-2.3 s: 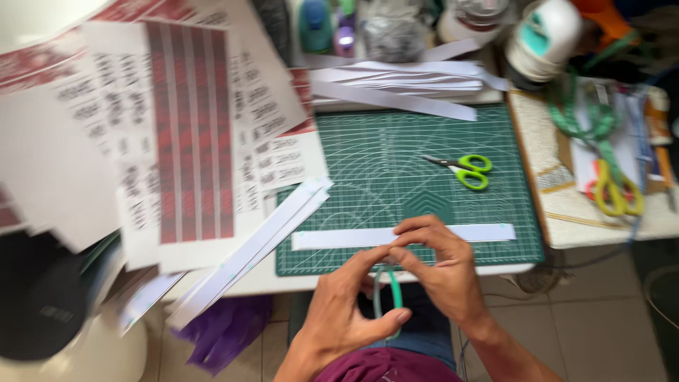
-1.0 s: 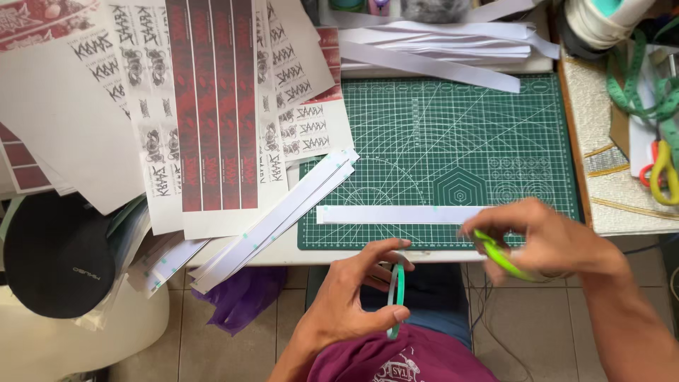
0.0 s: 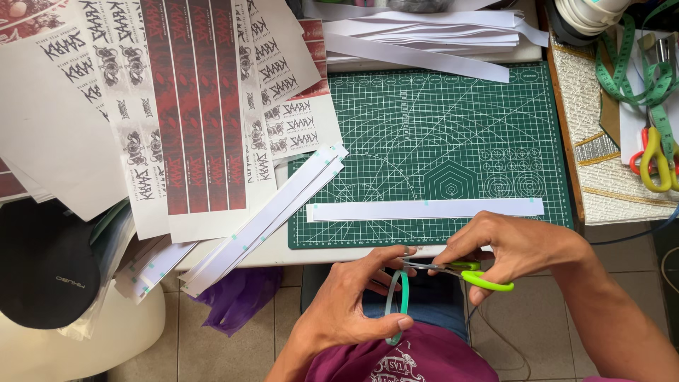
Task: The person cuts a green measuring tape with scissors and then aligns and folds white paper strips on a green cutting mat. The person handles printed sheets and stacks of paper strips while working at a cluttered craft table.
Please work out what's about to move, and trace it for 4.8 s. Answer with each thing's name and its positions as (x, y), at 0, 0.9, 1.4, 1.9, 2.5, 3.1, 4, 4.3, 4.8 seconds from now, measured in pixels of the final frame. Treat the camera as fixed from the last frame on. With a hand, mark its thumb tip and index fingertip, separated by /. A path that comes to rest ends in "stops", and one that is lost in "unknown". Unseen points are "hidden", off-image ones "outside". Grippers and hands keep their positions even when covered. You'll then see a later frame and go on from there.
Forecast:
small green-handled scissors: (463, 273) (444, 251) (427, 250) (428, 240) (438, 241) (448, 276) (460, 255) (468, 152) (463, 141)
thin green tape roll: (397, 306) (391, 270) (393, 278) (399, 292) (397, 301) (387, 304) (381, 292) (380, 280) (378, 267)
left hand: (408, 323)/(408, 247) (411, 296)/(382, 212) (412, 306)/(390, 221) (413, 321)/(399, 224) (405, 324)/(383, 221) (393, 325)/(369, 219) (392, 315)/(357, 213) (397, 304)/(350, 210) (402, 287)/(349, 210)
right hand: (477, 310)/(435, 270) (419, 265)/(414, 233) (406, 257)/(404, 234) (408, 253)/(407, 230) (421, 264)/(412, 228) (457, 314)/(423, 277) (451, 275)/(430, 248) (467, 164)/(476, 154) (422, 198)/(421, 189)

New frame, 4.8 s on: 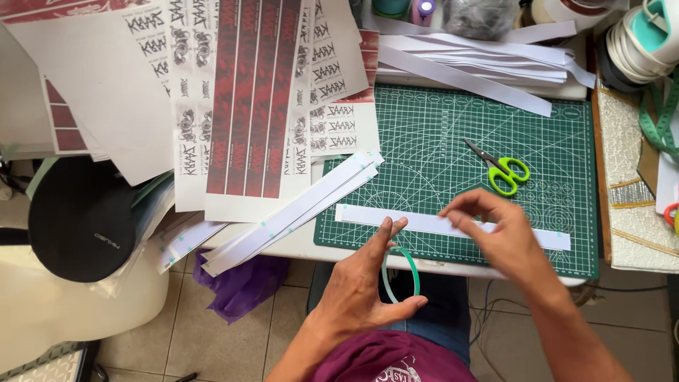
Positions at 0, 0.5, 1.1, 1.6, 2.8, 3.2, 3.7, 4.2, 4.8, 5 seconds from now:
thin green tape roll: (400, 277) (402, 278) (415, 184) (406, 183) stops
left hand: (422, 301)/(384, 215) (422, 299)/(408, 228) (429, 209)/(448, 141) (445, 224)/(447, 173) (452, 235)/(459, 184) (452, 236)/(462, 187) (453, 235)/(462, 186) (451, 233)/(462, 186) (454, 235)/(468, 190) (454, 242)/(472, 199)
right hand: (451, 217)/(450, 208) (417, 238)/(428, 231) (486, 268)/(493, 264) (476, 265)/(482, 263) (482, 259)/(484, 260) (482, 260)/(484, 260) (473, 268)/(472, 251) (460, 274)/(453, 245) (503, 266)/(495, 248) (500, 257)/(495, 246)

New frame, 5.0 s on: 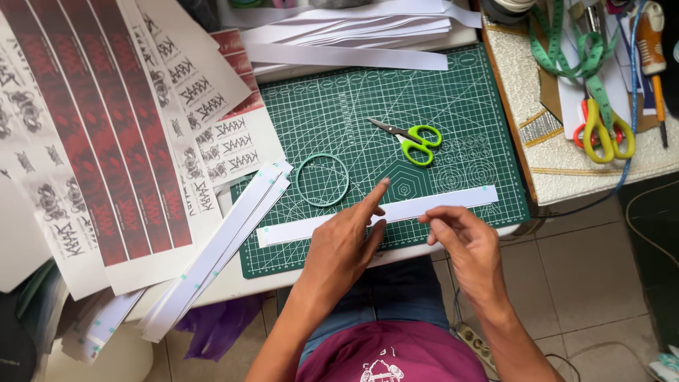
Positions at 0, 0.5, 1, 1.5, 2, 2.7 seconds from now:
left hand: (384, 227)/(385, 180) (391, 249)/(418, 212) (464, 221)/(478, 201) (469, 212)/(487, 198) (480, 200)/(481, 196) (489, 195)/(483, 196)
right hand: (434, 225)/(428, 214) (431, 228)/(441, 214) (520, 227)/(530, 223) (514, 221)/(522, 219) (516, 218)/(523, 217) (527, 228)/(524, 224)

